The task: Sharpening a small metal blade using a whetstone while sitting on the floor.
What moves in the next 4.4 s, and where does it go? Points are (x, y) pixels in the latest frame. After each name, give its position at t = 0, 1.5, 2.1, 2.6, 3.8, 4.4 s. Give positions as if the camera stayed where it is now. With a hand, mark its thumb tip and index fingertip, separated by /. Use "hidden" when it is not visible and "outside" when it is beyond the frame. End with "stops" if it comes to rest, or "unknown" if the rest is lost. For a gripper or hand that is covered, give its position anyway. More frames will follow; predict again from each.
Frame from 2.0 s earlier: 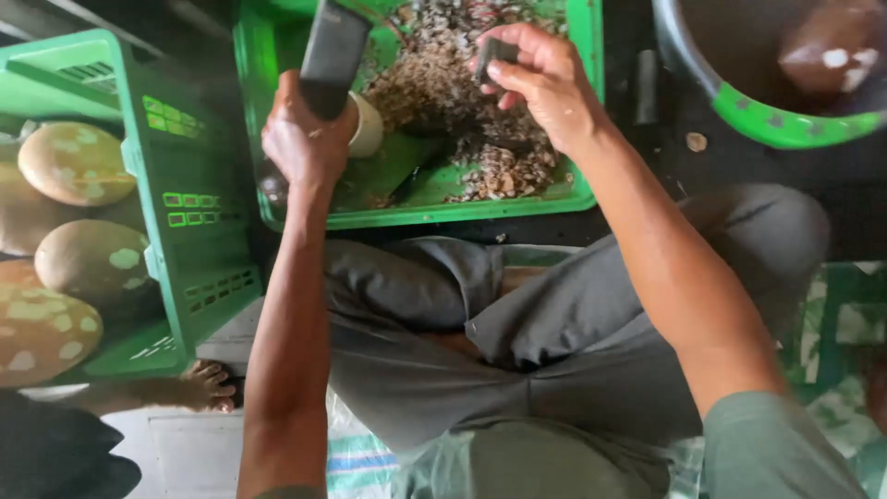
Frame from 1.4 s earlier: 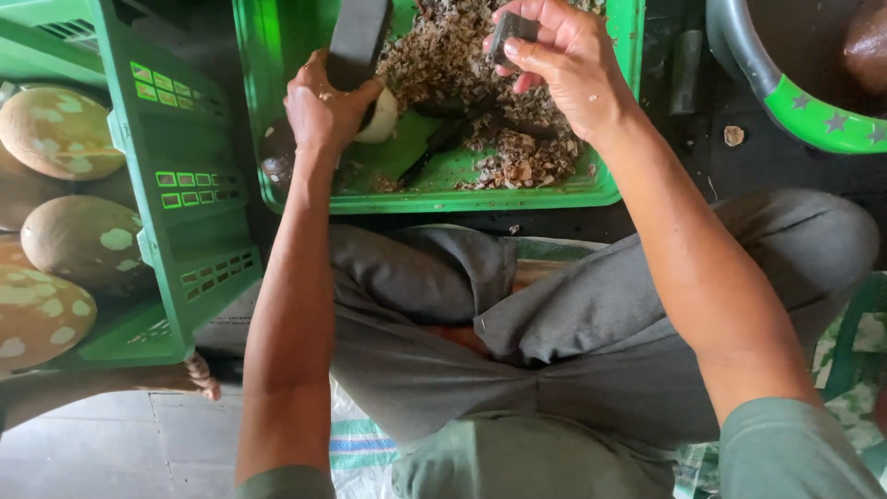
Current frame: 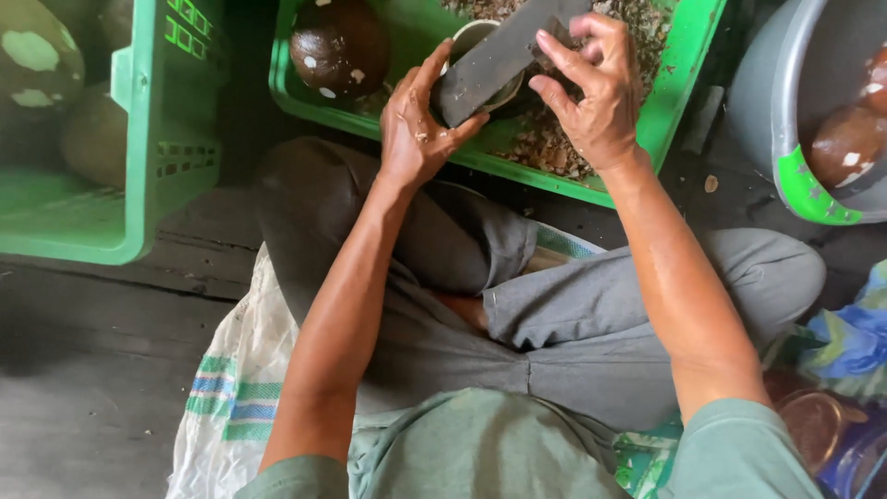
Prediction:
long dark grey whetstone: (506, 58) (492, 71) (495, 70) (501, 67) (515, 66) (508, 80)
small metal blade: (557, 39) hidden hidden hidden (554, 67) (550, 66)
white cylindrical cup: (482, 64) (482, 64) (482, 64) (482, 64) (482, 64) (474, 80)
left hand: (484, 114)/(447, 41) (476, 119)/(466, 59) (476, 121)/(463, 60) (478, 122)/(468, 59) (499, 109)/(463, 95) (495, 82)/(459, 44)
right hand: (533, 77)/(542, 34) (481, 122)/(509, 47) (529, 97)/(506, 53) (554, 68)/(546, 29) (558, 55)/(566, 43) (541, 60)/(556, 43)

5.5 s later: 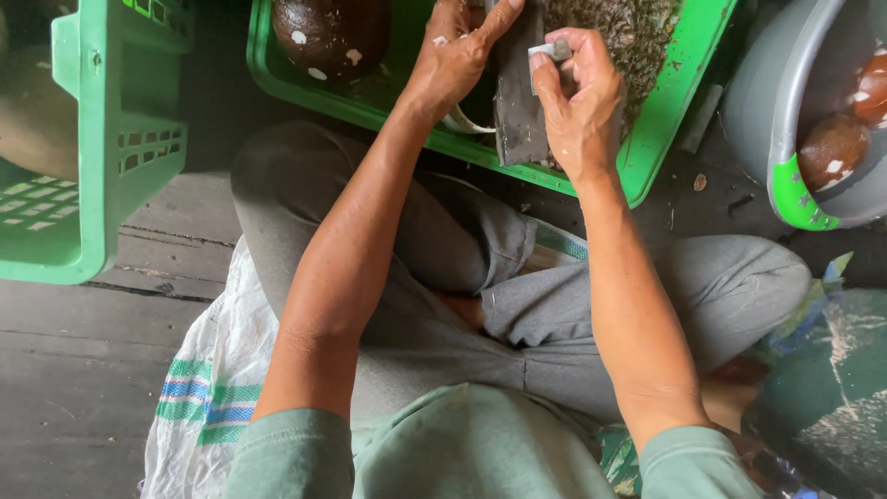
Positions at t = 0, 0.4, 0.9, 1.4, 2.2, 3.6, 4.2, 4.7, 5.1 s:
long dark grey whetstone: (521, 72) (519, 70) (515, 46) (518, 60) (513, 46) (518, 43) (522, 54) (516, 49) (519, 43)
small metal blade: (549, 53) (547, 42) (552, 96) (552, 13) (548, 80) hidden (564, 88) (551, 86) (549, 109)
left hand: outside/(483, 31) outside/(473, 24) outside/(507, 7) outside outside outside outside outside outside/(503, 14)
right hand: (539, 58)/(546, 45) (540, 48)/(543, 27) (544, 101)/(550, 85) (542, 18)/(545, 2) (541, 87)/(548, 64) (791, 110)/(797, 95) (552, 89)/(560, 74) (540, 94)/(548, 69) (543, 114)/(550, 93)

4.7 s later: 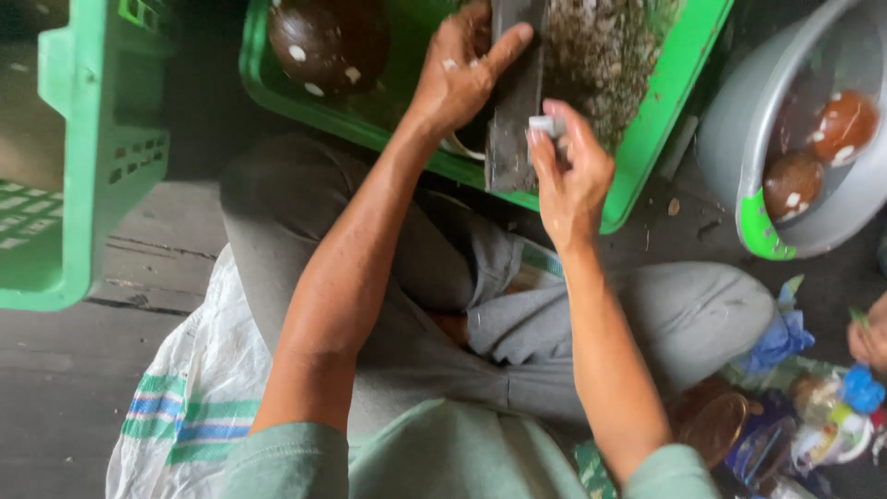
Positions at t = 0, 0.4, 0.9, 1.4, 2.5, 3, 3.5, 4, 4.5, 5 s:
small metal blade: (546, 126) (543, 146) (548, 68) (538, 157) (668, 163) (660, 168) (548, 128) (547, 108) (548, 93) (538, 110)
left hand: (526, 29)/(518, 35) (531, 38)/(504, 56) (526, 31)/(482, 56) (525, 37)/(519, 40) (530, 37)/(524, 36) (529, 37)/(517, 42) (530, 37)/(528, 35) (536, 44)/(526, 37) (534, 45)/(520, 44) (529, 40)/(509, 55)
right hand: (536, 133)/(544, 109) (537, 151)/(544, 131) (539, 72)/(546, 54) (534, 163)/(540, 141) (672, 131)/(653, 167) (647, 131)/(641, 175) (551, 122)/(554, 137) (538, 111)/(544, 98) (544, 98)/(545, 79) (534, 120)/(541, 96)

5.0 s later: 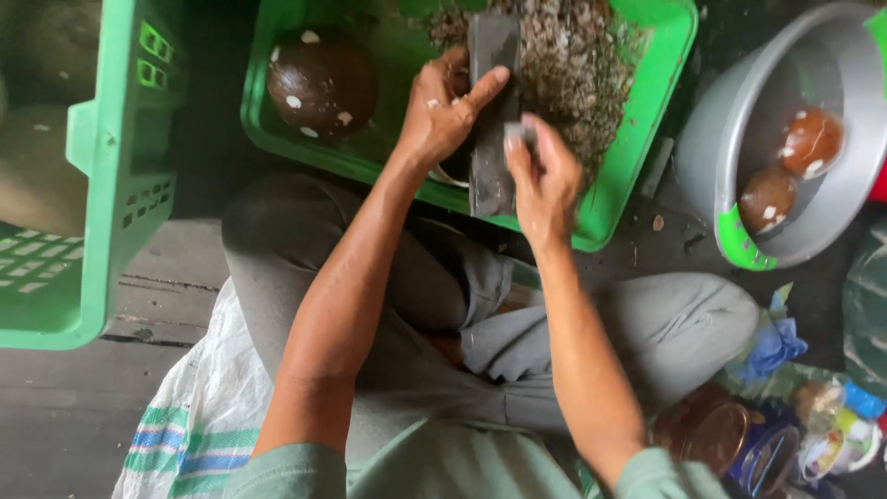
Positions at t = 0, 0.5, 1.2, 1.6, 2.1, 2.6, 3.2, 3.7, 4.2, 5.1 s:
small metal blade: (518, 133) (522, 179) (520, 186) (522, 171) (524, 95) (520, 182) (519, 127) (523, 141) (521, 140) (527, 98)
left hand: (504, 73)/(487, 85) (506, 74)/(503, 70) (500, 66)/(494, 55) (495, 67)/(470, 89) (499, 69)/(483, 84) (497, 67)/(490, 67) (500, 66)/(490, 73) (509, 77)/(474, 97) (501, 69)/(476, 88) (514, 73)/(505, 78)
right hand: (514, 143)/(520, 120) (517, 182)/(523, 165) (513, 191)/(518, 176) (516, 176)/(525, 157) (518, 100)/(520, 86) (513, 188)/(521, 170) (514, 139)/(523, 117) (518, 150)/(529, 130) (516, 151)/(524, 130) (519, 103)/(522, 89)

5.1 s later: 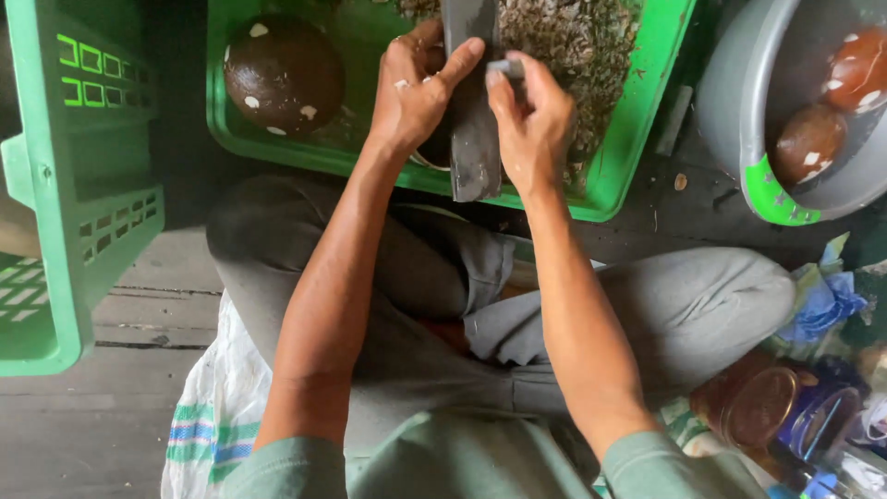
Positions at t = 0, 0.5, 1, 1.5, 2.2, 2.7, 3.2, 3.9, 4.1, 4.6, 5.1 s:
small metal blade: (504, 69) (500, 142) (502, 71) (496, 51) (500, 9) (528, 37) (557, 66) (503, 65) (500, 136) (503, 96) (503, 43)
left hand: (480, 44)/(474, 50) (472, 40)/(470, 45) (474, 44)/(439, 71) (449, 27)/(423, 69) (461, 22)/(417, 60) (459, 23)/(424, 55) (465, 40)/(452, 60) (469, 42)/(435, 71) (464, 37)/(430, 72) (474, 49)/(430, 77) (469, 41)/(421, 69)
right hand: (494, 76)/(499, 60) (491, 153)/(497, 130) (495, 80)/(499, 61) (487, 60)/(493, 42) (491, 12)/outside (783, 87)/(775, 104) (549, 70)/(555, 45) (498, 73)/(504, 47) (491, 146)/(502, 121) (497, 106)/(509, 78) (493, 53)/(501, 27)

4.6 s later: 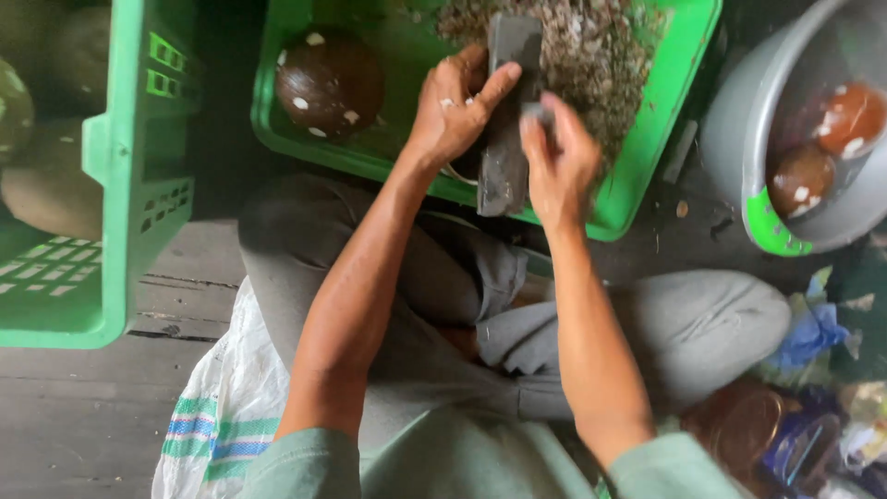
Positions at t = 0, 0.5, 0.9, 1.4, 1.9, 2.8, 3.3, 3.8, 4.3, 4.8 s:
long dark grey whetstone: (509, 116) (509, 108) (508, 110) (508, 114) (511, 115) (505, 106) (504, 105) (507, 106) (509, 109) (517, 97)
small metal blade: (535, 114) (541, 66) (541, 75) (532, 164) (536, 118) (537, 89) (536, 138) (541, 64) (598, 53) (590, 88)
white cylindrical cup: (467, 161) (470, 155) (470, 156) (467, 156) (469, 159) (465, 152) (463, 152) (468, 152) (468, 147) (474, 112)
left hand: (516, 68)/(472, 91) (515, 60)/(465, 82) (513, 61)/(477, 85) (513, 60)/(466, 86) (515, 67)/(473, 89) (508, 55)/(467, 79) (509, 53)/(459, 81) (511, 60)/(481, 84) (516, 46)/(486, 14) (596, 127)/(590, 41)
right hand: (530, 122)/(540, 98) (532, 74)/(539, 51) (532, 83)/(536, 61) (523, 171)/(529, 152) (530, 126)/(539, 104) (529, 102)/(534, 80) (528, 146)/(536, 125) (532, 70)/(535, 52) (603, 47)/(592, 35) (586, 67)/(577, 93)

